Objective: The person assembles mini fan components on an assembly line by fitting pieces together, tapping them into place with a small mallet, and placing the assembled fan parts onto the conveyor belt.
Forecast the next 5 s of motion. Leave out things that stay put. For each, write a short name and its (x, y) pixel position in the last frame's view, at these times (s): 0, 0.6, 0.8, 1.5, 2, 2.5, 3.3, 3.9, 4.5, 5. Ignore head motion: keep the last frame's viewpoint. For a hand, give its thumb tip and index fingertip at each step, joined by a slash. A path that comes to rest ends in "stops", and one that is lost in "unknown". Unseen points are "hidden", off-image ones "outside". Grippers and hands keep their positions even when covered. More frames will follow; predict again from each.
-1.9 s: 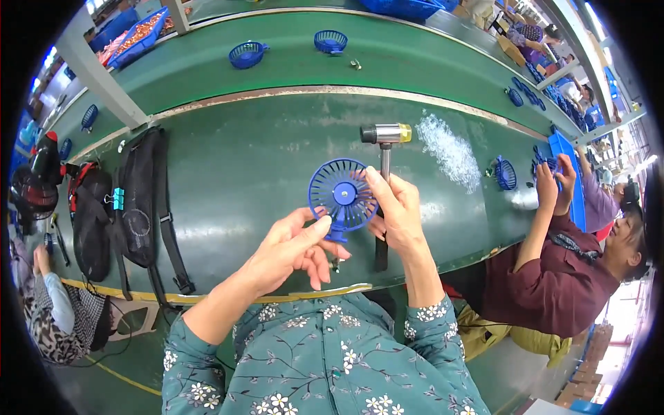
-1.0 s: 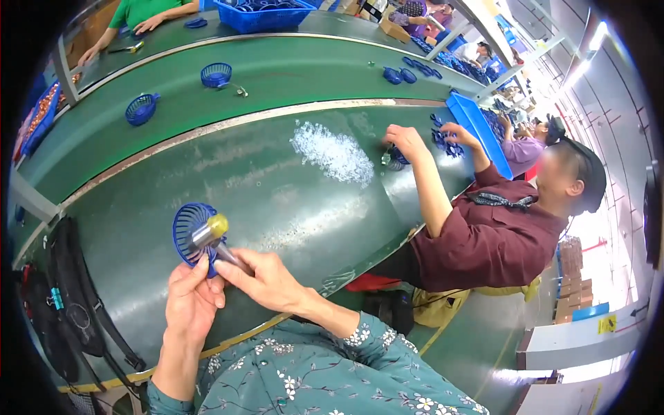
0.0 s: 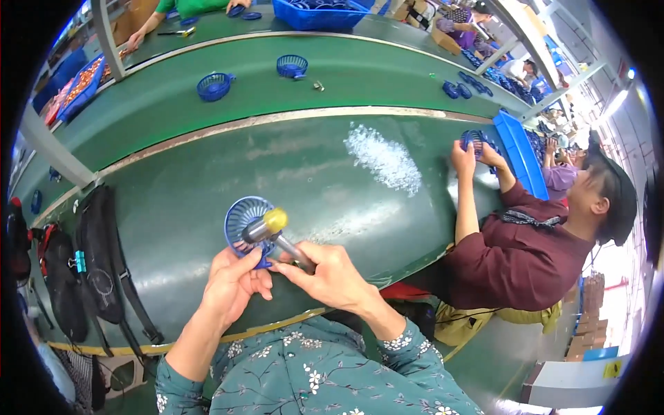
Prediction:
small mallet with yellow and black head: (288, 247) (301, 206) (303, 202) (312, 224) (313, 200) (303, 203) (305, 236) (292, 254) (286, 266) (308, 209)
blue fan guard with wired circuit board: (251, 227) (273, 224) (271, 222) (257, 208) (271, 219) (264, 221) (258, 214) (268, 221) (282, 239) (279, 246)
left hand: (256, 248)/(268, 248) (279, 245)/(295, 239) (278, 242)/(295, 237) (256, 230)/(271, 228) (275, 236)/(295, 236) (273, 238)/(283, 238) (265, 232)/(274, 231) (274, 246)/(279, 243) (260, 250)/(277, 264) (290, 272)/(290, 250)
right hand: (285, 267)/(289, 252) (287, 224)/(296, 198) (288, 222)/(296, 195) (298, 242)/(300, 242) (294, 220)/(301, 205) (288, 225)/(293, 212) (302, 261)/(301, 246) (294, 265)/(294, 257) (293, 269)/(288, 258) (303, 225)/(315, 233)

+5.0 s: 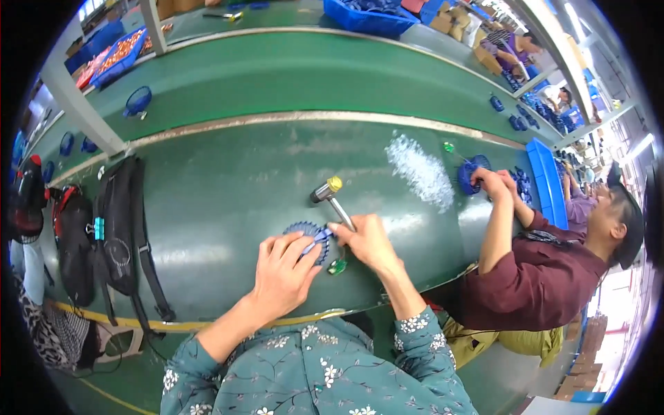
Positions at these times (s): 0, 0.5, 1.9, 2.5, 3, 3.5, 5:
small mallet with yellow and black head: (340, 212) (373, 242) (440, 199) (419, 208) (380, 218) (364, 225) (345, 242)
blue fan guard with wired circuit board: (307, 244) (306, 243) (301, 259) (302, 259) (304, 262) (310, 258) (305, 266)
left hand: (314, 272)/(319, 250) (312, 271)/(318, 254) (310, 266)/(313, 257) (309, 266)/(312, 258) (306, 270)/(310, 261) (314, 273)/(304, 230) (317, 283)/(298, 234)
right hand: (334, 227)/(343, 236) (371, 255)/(371, 239) (430, 205)/(432, 207) (407, 211)/(404, 212) (367, 229)/(361, 231) (353, 232)/(344, 239) (329, 256)/(332, 243)

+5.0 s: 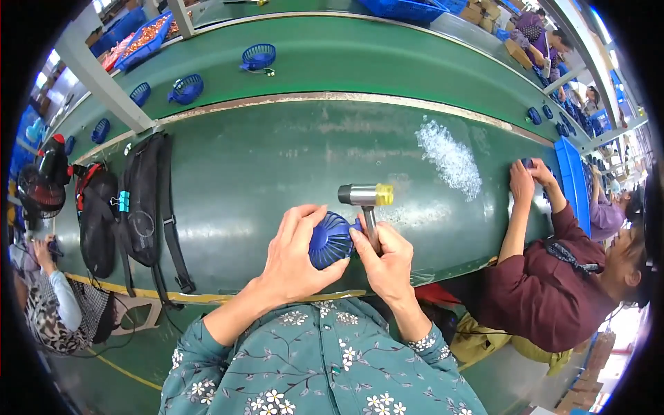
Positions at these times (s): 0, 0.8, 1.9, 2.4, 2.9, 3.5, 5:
small mallet with yellow and black head: (370, 222) (376, 224) (406, 223) (368, 192) (380, 185) (362, 177) (353, 225)
blue fan guard with wired circuit board: (329, 240) (331, 234) (335, 52) stops
blue fan guard with wired circuit board: (187, 89) (187, 89) (223, 86) (274, 177) (309, 209) (289, 208) (305, 203)
left hand: (340, 261)/(324, 210) (343, 255)/(314, 206) (229, 106)/(226, 99) (338, 213)/(329, 211) (295, 222)/(299, 211) (313, 221)/(334, 232) (314, 234)/(299, 221)
right hand: (353, 234)/(357, 221) (358, 237)/(356, 235) (383, 222)/(370, 218) (351, 202)/(343, 200) (369, 194)/(353, 209) (348, 186)/(346, 205) (344, 244)/(346, 234)

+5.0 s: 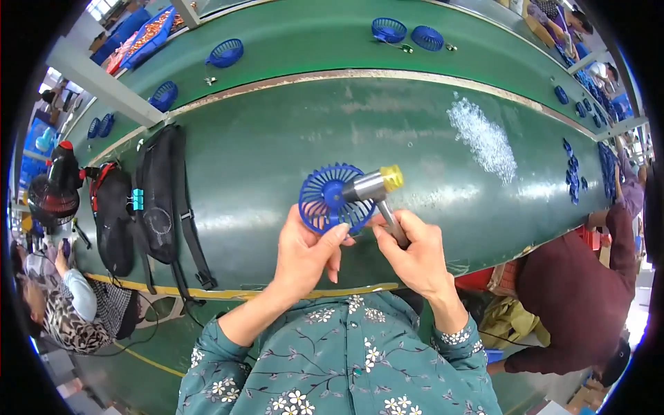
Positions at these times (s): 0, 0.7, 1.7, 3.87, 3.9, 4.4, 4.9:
small mallet with yellow and black head: (387, 214) (390, 208) (404, 206) (406, 193) (407, 192) (433, 175) (392, 194)
blue fan guard with wired circuit board: (335, 197) (330, 201) (352, 195) (350, 225) (351, 225) (355, 89) (405, 26)
blue fan guard with wired circuit board: (163, 96) (163, 96) (163, 96) (163, 96) (163, 96) (163, 96) (268, 58)
left hand: (344, 225)/(327, 211) (338, 221)/(346, 225) (358, 230)/(365, 211) (364, 250)/(352, 196) (364, 248)/(351, 194) (360, 116)/(348, 87) (275, 79)/(266, 70)
right hand: (377, 235)/(379, 224) (367, 222)/(369, 215) (413, 222)/(415, 211) (387, 209)/(373, 206) (386, 210)/(373, 207) (406, 185)/(403, 183) (378, 207)/(371, 213)

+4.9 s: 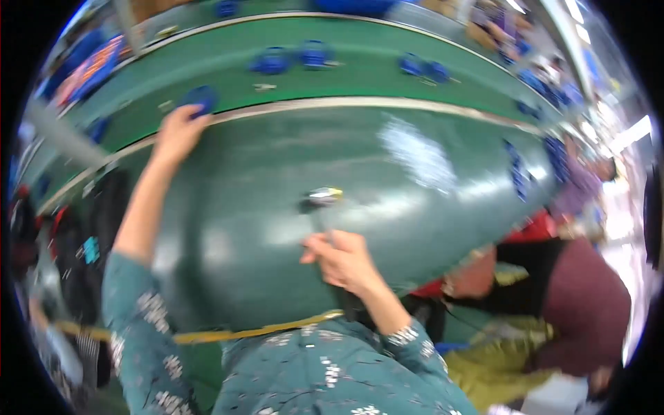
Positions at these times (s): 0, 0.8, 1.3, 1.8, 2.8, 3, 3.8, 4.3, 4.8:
small mallet with yellow and black head: (325, 226) (360, 212) (330, 209) (317, 193) (314, 249) (314, 253) (315, 253) (324, 241) (322, 247)
blue fan guard with wired circuit board: (199, 102) (322, 239) (297, 259) (293, 246) (274, 233) (269, 234) (264, 234) (269, 230) (279, 233)
left hand: (207, 119)/(199, 110) (264, 252)/(259, 224) (289, 259)/(304, 260) (298, 256)/(316, 256) (291, 256)/(285, 239) (287, 256)/(283, 240) (281, 256)/(286, 245) (282, 253)/(288, 244) (290, 256)/(297, 254)
right hand: (313, 240)/(307, 247) (347, 224)/(342, 236) (322, 222)/(334, 244) (305, 207)/(321, 227) (307, 264)/(302, 254) (307, 277)/(306, 263) (318, 277)/(317, 267) (320, 272)/(320, 261) (320, 268)/(320, 259)

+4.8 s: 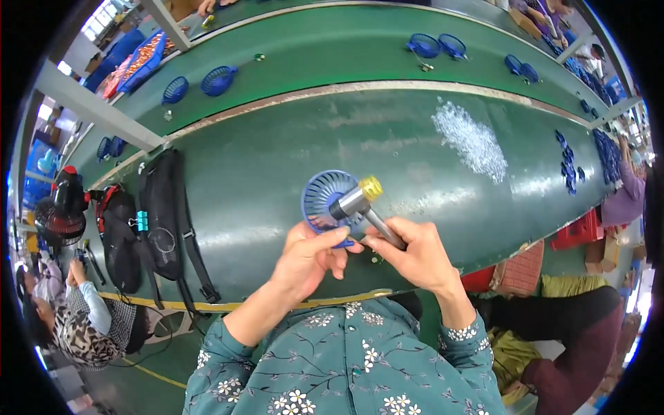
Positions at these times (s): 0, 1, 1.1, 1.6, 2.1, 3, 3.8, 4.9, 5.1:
small mallet with yellow and black head: (377, 222) (386, 163) (372, 165) (364, 166) (386, 175) (525, 190) (473, 175) (403, 204) (414, 187)
blue fan guard with wired circuit board: (333, 202) (342, 207) (335, 208) (337, 207) (348, 203) (332, 220) (337, 229) (348, 233) (355, 221)
blue fan guard with wired circuit board: (218, 80) (238, 68) (228, 71) (238, 189) (244, 236) stops
left hand: (343, 229)/(351, 228) (241, 96)/(238, 86) (229, 97)/(228, 91) (244, 198)/(246, 189) (350, 233)/(356, 215) (329, 248)/(336, 229) (345, 246)/(331, 199) (359, 256)/(339, 204) (354, 226)/(339, 184)
right hand: (373, 243)/(373, 235) (366, 182)/(369, 191) (357, 181)/(361, 191) (358, 181)/(372, 193) (379, 191)/(389, 188) (515, 183)/(513, 191) (456, 189)/(449, 184) (376, 224)/(375, 215) (387, 206)/(385, 200)

